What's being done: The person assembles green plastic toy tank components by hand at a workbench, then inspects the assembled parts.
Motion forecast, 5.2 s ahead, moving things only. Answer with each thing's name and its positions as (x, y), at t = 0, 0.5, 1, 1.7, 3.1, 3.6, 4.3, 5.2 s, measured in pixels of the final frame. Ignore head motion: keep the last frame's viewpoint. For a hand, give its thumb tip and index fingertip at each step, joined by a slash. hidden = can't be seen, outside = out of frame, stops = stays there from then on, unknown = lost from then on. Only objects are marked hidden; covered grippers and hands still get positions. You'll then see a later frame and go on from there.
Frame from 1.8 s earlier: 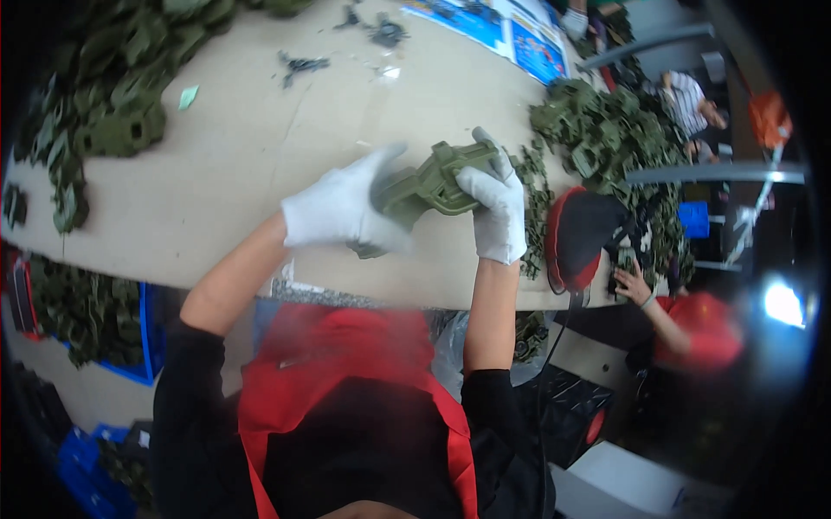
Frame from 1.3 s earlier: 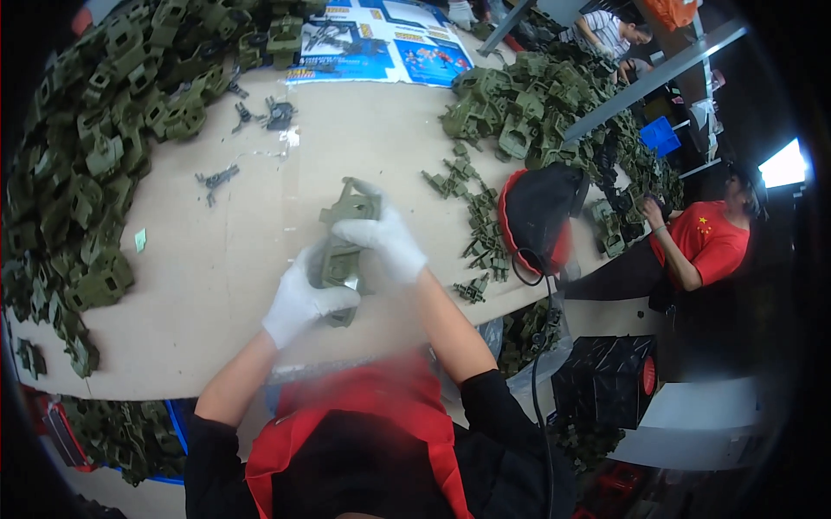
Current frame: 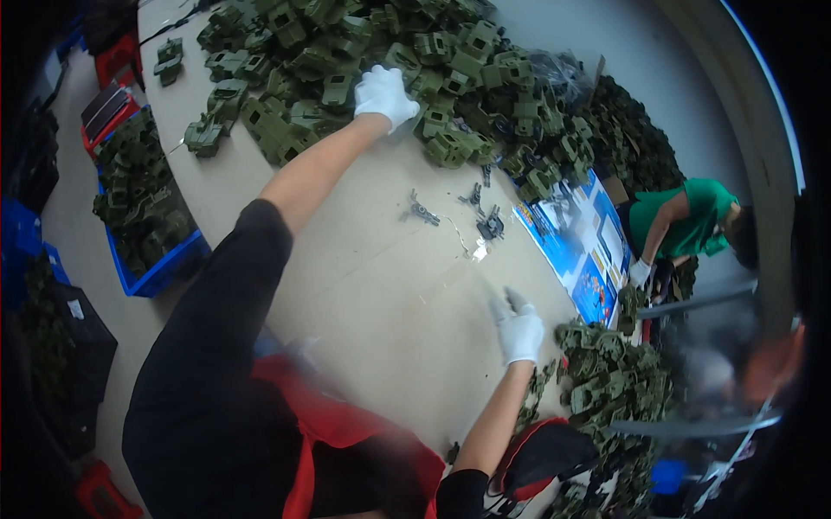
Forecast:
green toy body half shell: (387, 78) (401, 320) (428, 322) (377, 300) (415, 346) (416, 348) (424, 323) (420, 326)
green toy body half shell: (397, 75) (413, 313) (438, 336) (486, 311) stops
small green axle piece: hidden hidden hidden hidden (450, 345) (456, 336) (463, 296) (456, 312)
small green axle piece: hidden hidden hidden hidden (494, 377) (494, 377) (488, 377) (426, 363)
left hand: (414, 107)/(392, 78) (381, 307)/(420, 292) (417, 367)/(450, 302) (394, 269)/(413, 281) (429, 348)/(444, 317) (424, 355)/(438, 326) (440, 319)/(449, 302) (427, 339)/(428, 295)
right hand: (501, 304)/(514, 293) (426, 345)/(434, 308) (419, 356)/(442, 332) (493, 415)/(516, 415) (451, 355)/(458, 355) (451, 348)/(460, 349) (479, 382)/(496, 368) (414, 370)/(422, 374)

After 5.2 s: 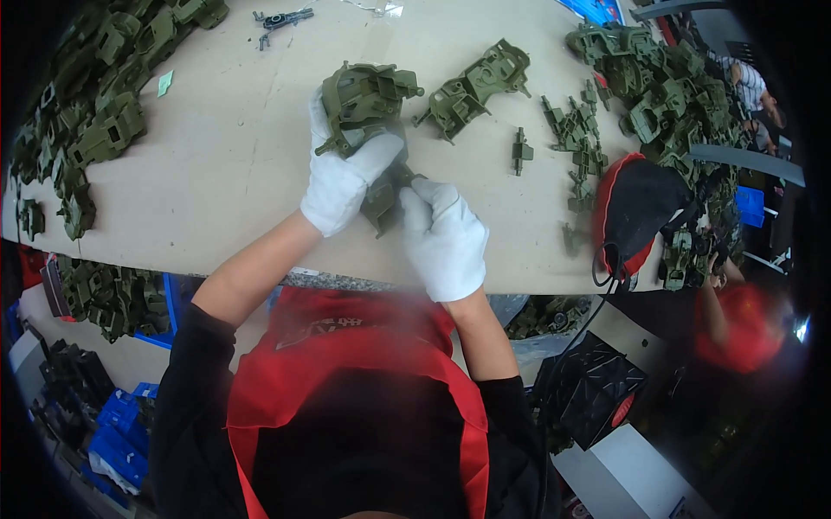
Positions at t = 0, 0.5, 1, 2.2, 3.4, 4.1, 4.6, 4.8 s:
green toy body half shell: (371, 136) (373, 133) (367, 112) (352, 123) (440, 214) (436, 186) (415, 234) (408, 254)
green toy body half shell: (474, 90) (474, 90) (470, 65) (375, 123) (443, 198) (435, 168) (416, 220) (412, 244)
small green axle piece: (404, 86) (398, 72) (396, 45) hidden hidden hidden hidden hidden
small green axle piece: (409, 179) (409, 176) (399, 160) hidden hidden hidden hidden hidden
left hand: (391, 146)/(354, 95) (388, 119)/(363, 84) (338, 68)/(378, 66) (372, 117)/(388, 76) (422, 249)/(438, 144) (435, 217)/(440, 127) (438, 255)/(436, 178) (447, 246)/(449, 188)
right hand: (409, 194)/(421, 192) (426, 152)/(430, 158) (440, 98)/(478, 87) (384, 105)/(394, 78) (457, 255)/(467, 181) (456, 186)/(473, 123) (436, 223)/(470, 154) (452, 218)/(468, 162)

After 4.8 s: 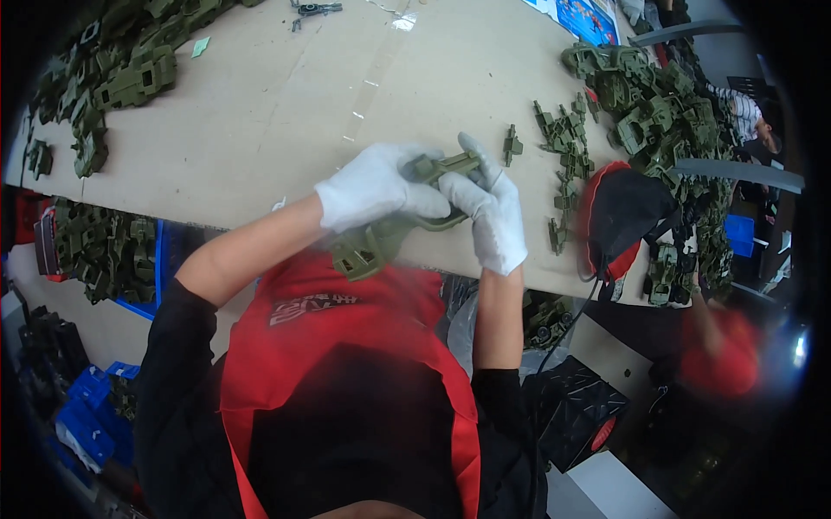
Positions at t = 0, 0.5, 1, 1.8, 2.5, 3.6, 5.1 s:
green toy body half shell: (400, 221) (353, 290) (404, 273) (382, 271) (390, 194) (392, 190) outside
green toy body half shell: (405, 200) (359, 278) (409, 251) (386, 251) (388, 208) (384, 199) outside
left hand: (437, 212)/(442, 167) (394, 286)/(414, 256) (403, 302)/(412, 227) (378, 297)/(390, 230) (365, 218)/(350, 149) (376, 213)/(382, 138) (345, 119)/(327, 61)
right hand: (443, 185)/(461, 145) (412, 265)/(412, 240) (418, 262)/(436, 214) (382, 289)/(413, 209) (442, 227)/(474, 191) (407, 204)/(421, 142) (500, 21)/(512, 3)

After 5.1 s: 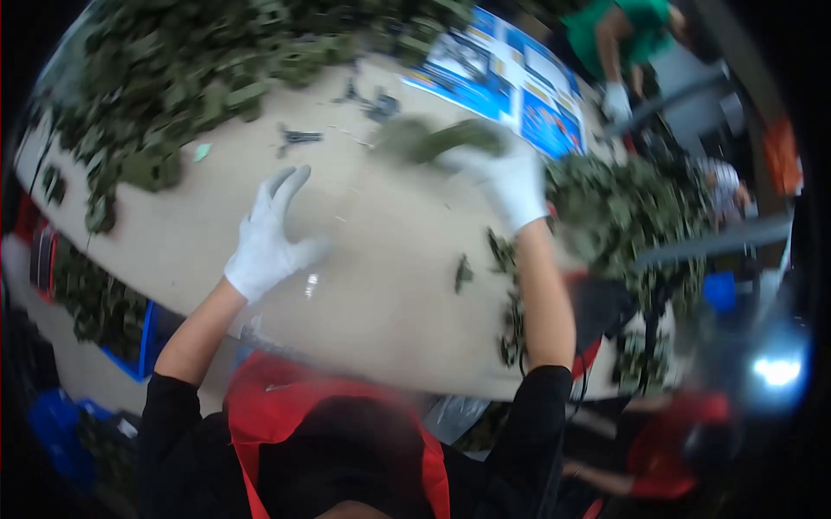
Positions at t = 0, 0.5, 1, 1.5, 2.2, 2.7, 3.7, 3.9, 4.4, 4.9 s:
green toy body half shell: (435, 138) (521, 135) (568, 138) stops
green toy body half shell: (438, 149) (523, 144) (570, 145) stops
green toy body half shell: hidden (241, 91) (353, 112) (346, 260) (392, 237) (361, 261) (346, 259) (346, 258) (353, 266) (347, 260)
green toy body half shell: hidden (241, 88) (353, 121) (359, 279) (418, 257) (396, 275) (402, 223) stops
small green axle piece: (462, 272) (462, 272) (462, 272) (462, 272) (462, 272) (462, 272) (382, 233) (376, 231) (382, 230) (373, 218)
left hand: (318, 255)/(307, 199) (268, 117)/(251, 88) (308, 114)/(332, 109) (361, 277)/(371, 218) (377, 292)/(369, 211) (363, 311)/(380, 227) (358, 268)/(358, 217) stops
right hand: (456, 165)/(471, 141) (565, 136)/(581, 131) (401, 221)/(418, 193) (373, 269)/(395, 236) (394, 288)/(404, 277) (391, 306)/(384, 302) (376, 246)/(395, 240) (373, 244)/(391, 241) (380, 245)/(393, 244) (374, 234)/(381, 237)

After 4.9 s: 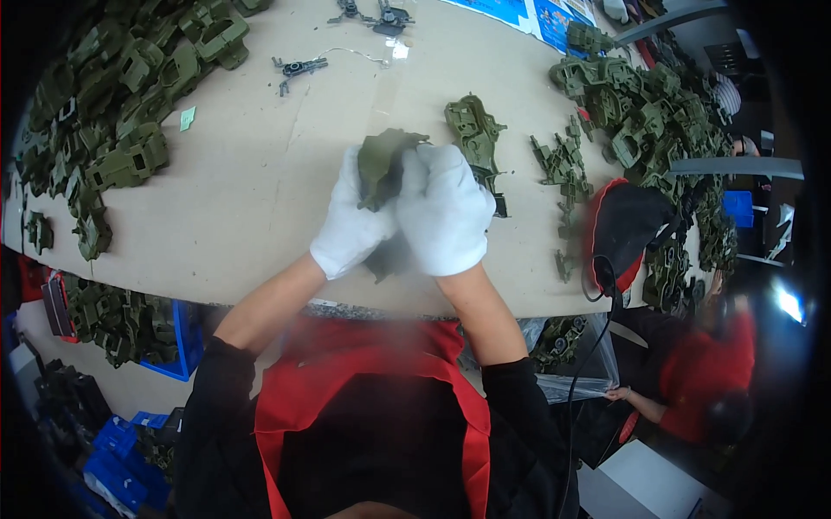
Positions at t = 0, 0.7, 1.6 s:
green toy body half shell: (386, 195) (370, 172) (376, 182)
small green axle piece: (413, 140) (388, 110) (409, 130)
small green axle piece: hidden (541, 146) (405, 214)
left hand: (406, 202)/(388, 145) (385, 162)/(386, 147) (398, 191)/(366, 153)
right hand: (416, 158)/(426, 161) (525, 164)/(528, 150) (404, 225)/(411, 217)

